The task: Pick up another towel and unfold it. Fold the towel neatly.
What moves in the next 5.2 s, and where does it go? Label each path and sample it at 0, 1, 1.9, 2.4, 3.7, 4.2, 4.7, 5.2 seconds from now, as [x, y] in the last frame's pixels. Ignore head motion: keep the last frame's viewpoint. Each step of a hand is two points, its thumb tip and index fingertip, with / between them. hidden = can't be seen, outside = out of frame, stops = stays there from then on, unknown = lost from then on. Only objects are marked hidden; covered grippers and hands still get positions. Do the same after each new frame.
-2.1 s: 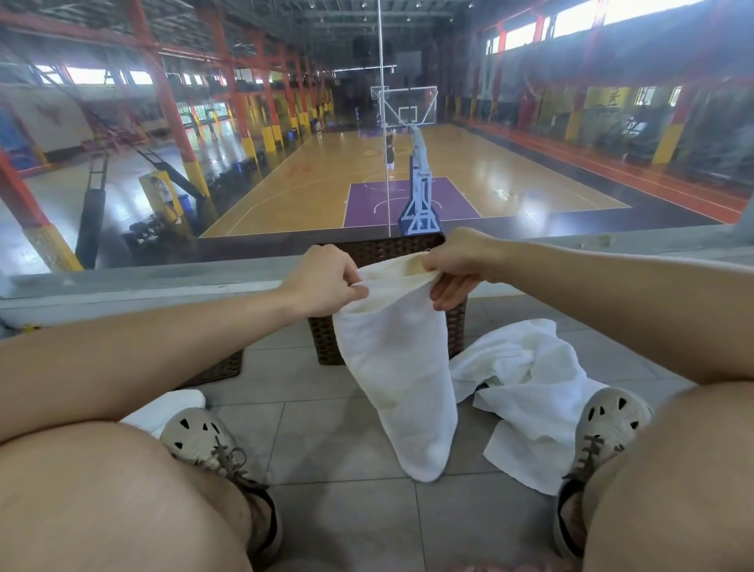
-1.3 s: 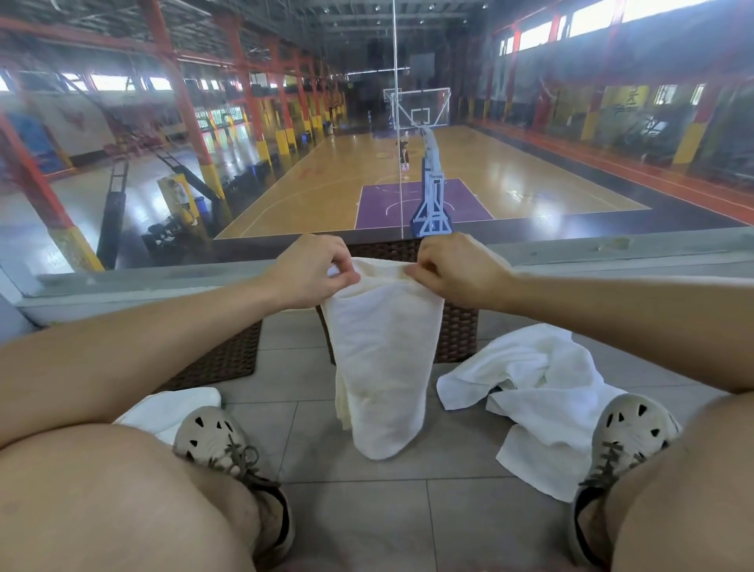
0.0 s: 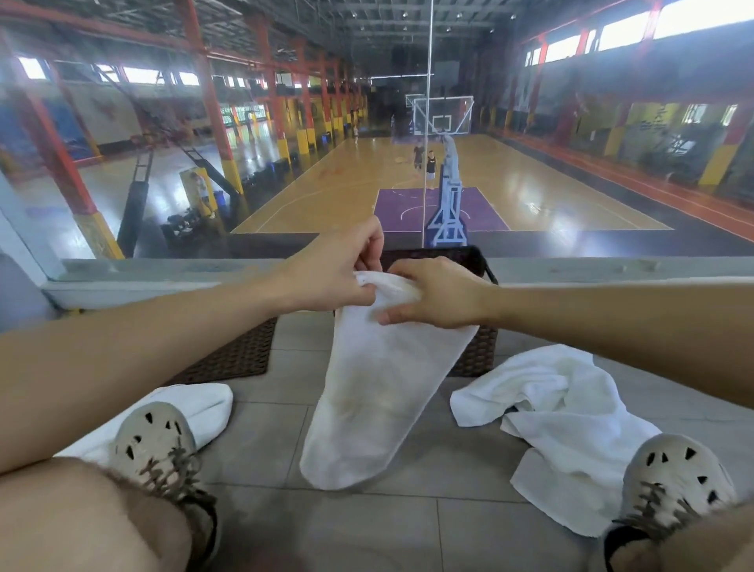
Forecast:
off-white towel: [377, 375] [372, 358] [372, 380] [375, 455] [354, 455] [340, 462] [360, 427] [366, 378]
left hand: [369, 295]/[373, 263] [286, 379]/[306, 370] [292, 358]/[296, 358] [329, 482]/[330, 466] [327, 426]/[322, 448] [305, 429]/[294, 446] [337, 417]/[340, 407] [369, 402]/[375, 404]
right hand: [377, 318]/[388, 287] [459, 292]/[456, 297] [458, 359]/[450, 349] [479, 462]/[488, 472] [325, 527]/[329, 511] [354, 427]/[367, 442] [384, 408]/[381, 396] [404, 368]/[410, 374]

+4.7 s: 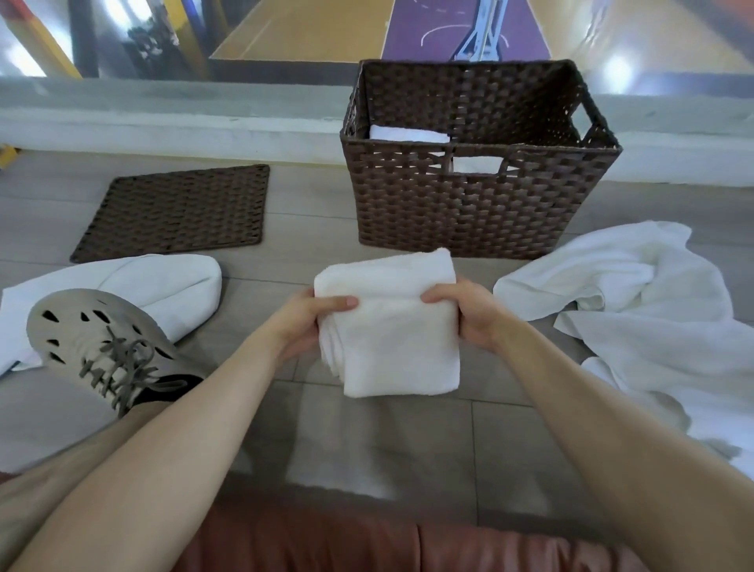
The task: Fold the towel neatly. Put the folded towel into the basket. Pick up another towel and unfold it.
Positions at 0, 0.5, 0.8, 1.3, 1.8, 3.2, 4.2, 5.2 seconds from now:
off-white towel: [389, 324] [405, 268] [446, 274] [533, 188] outside [500, 161] [505, 148] [505, 148]
left hand: [358, 310]/[361, 294] [408, 301]/[417, 304] [420, 347]/[403, 295] [453, 97]/[423, 91] outside [467, 182]/[470, 144] [455, 123]/[448, 97] [67, 324]/[59, 299]
right hand: [421, 302]/[415, 284] [456, 252]/[460, 258] [453, 227]/[478, 195] [617, 56]/[612, 30] outside [532, 156]/[529, 134] [489, 119]/[493, 104] [159, 341]/[138, 272]

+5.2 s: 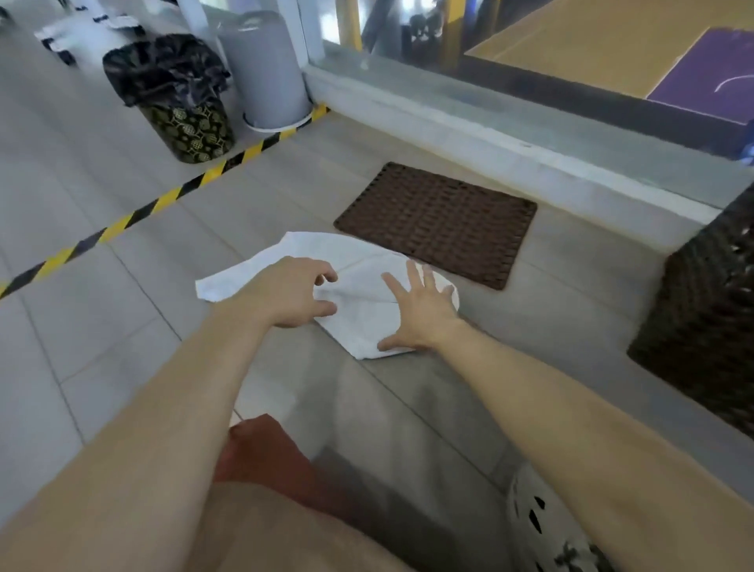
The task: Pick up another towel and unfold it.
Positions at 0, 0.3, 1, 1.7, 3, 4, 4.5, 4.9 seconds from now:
white towel with blue tag: [348, 287] [344, 278] outside hidden outside outside outside outside
left hand: [337, 310]/[337, 280] [336, 309]/[338, 282] [696, 170]/[647, 182] outside outside/[655, 181] outside outside outside
right hand: [377, 346]/[388, 271] [382, 307]/[378, 277] outside unknown

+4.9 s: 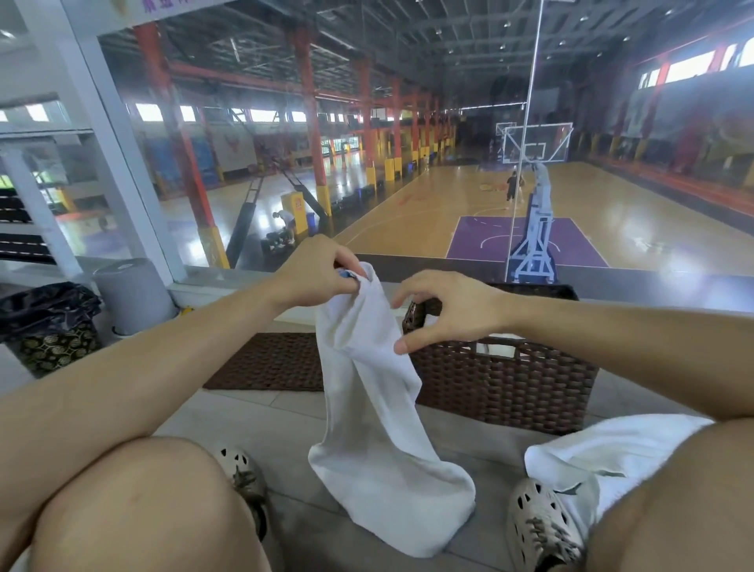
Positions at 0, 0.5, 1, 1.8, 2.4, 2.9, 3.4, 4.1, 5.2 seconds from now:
white towel with blue tag: [377, 407] [376, 395] [403, 338] [383, 354] [342, 361] [332, 349] [315, 231] [345, 372] [345, 429]
left hand: [358, 283]/[366, 282] [347, 267]/[350, 269] [324, 209]/[332, 205] [291, 248]/[291, 241] [300, 228]/[294, 224] [277, 226]/[272, 220] [253, 157]/[251, 148] [279, 231]/[276, 225] [295, 462]/[290, 468]
right hand: [395, 346]/[395, 306] [423, 292]/[433, 306] [425, 197]/[437, 217] [407, 209]/[407, 227] [396, 236]/[410, 244] [390, 217]/[398, 231] [374, 145]/[382, 152] [388, 212]/[394, 227] [394, 453]/[402, 460]

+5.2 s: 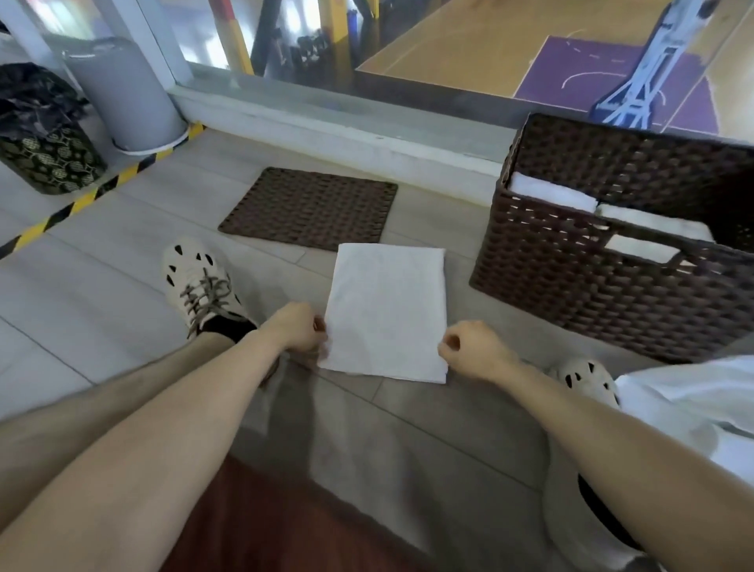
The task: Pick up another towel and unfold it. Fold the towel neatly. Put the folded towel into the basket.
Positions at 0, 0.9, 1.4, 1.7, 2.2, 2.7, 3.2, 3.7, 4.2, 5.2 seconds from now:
white towel with blue tag: [386, 311] [383, 292] [390, 271] [378, 359] [372, 329] [376, 342] [423, 327] outside [741, 111] [648, 263]
left hand: [323, 337]/[318, 343] [350, 241]/[346, 233] [337, 314]/[346, 298] [341, 417]/[341, 403] [321, 294]/[312, 299] [349, 314]/[347, 305] [424, 310]/[433, 286] outside/[748, 34] [734, 12]/[729, 62] [624, 268]/[640, 207]
right hand: [444, 349]/[453, 359] [431, 242]/[430, 230] [468, 318]/[449, 295] [453, 438]/[435, 391] [431, 310]/[432, 311] [402, 324]/[424, 338] [430, 291]/[438, 269] outside outside [648, 253]/[662, 218]

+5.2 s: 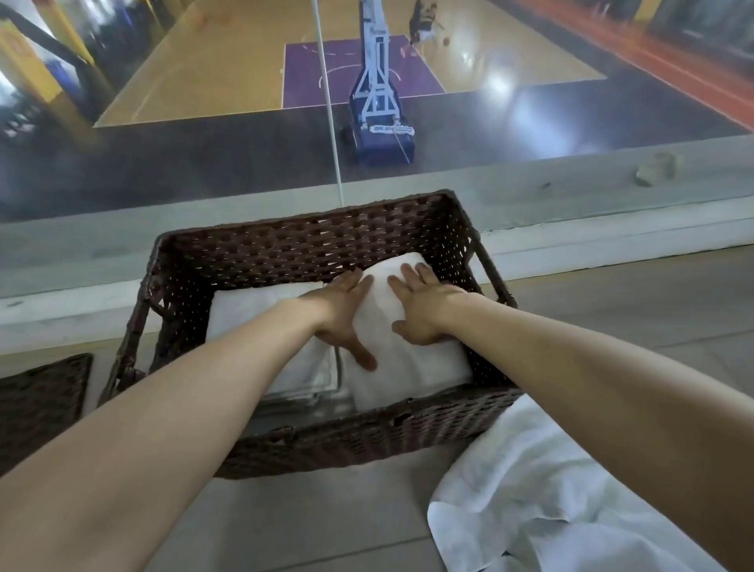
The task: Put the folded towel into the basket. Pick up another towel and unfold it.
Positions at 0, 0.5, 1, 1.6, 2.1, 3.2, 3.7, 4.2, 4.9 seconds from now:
white towel with blue tag: [401, 336] [420, 330] [420, 330] [420, 330] hidden hidden hidden hidden hidden
white towel: [607, 545] [607, 545] outside outside hidden hidden hidden hidden hidden
left hand: [378, 365]/[367, 269] [479, 371]/[470, 344] outside/[544, 561] outside/[680, 400] unknown
right hand: [396, 324]/[393, 272] [533, 358]/[527, 367] outside/[626, 556] unknown

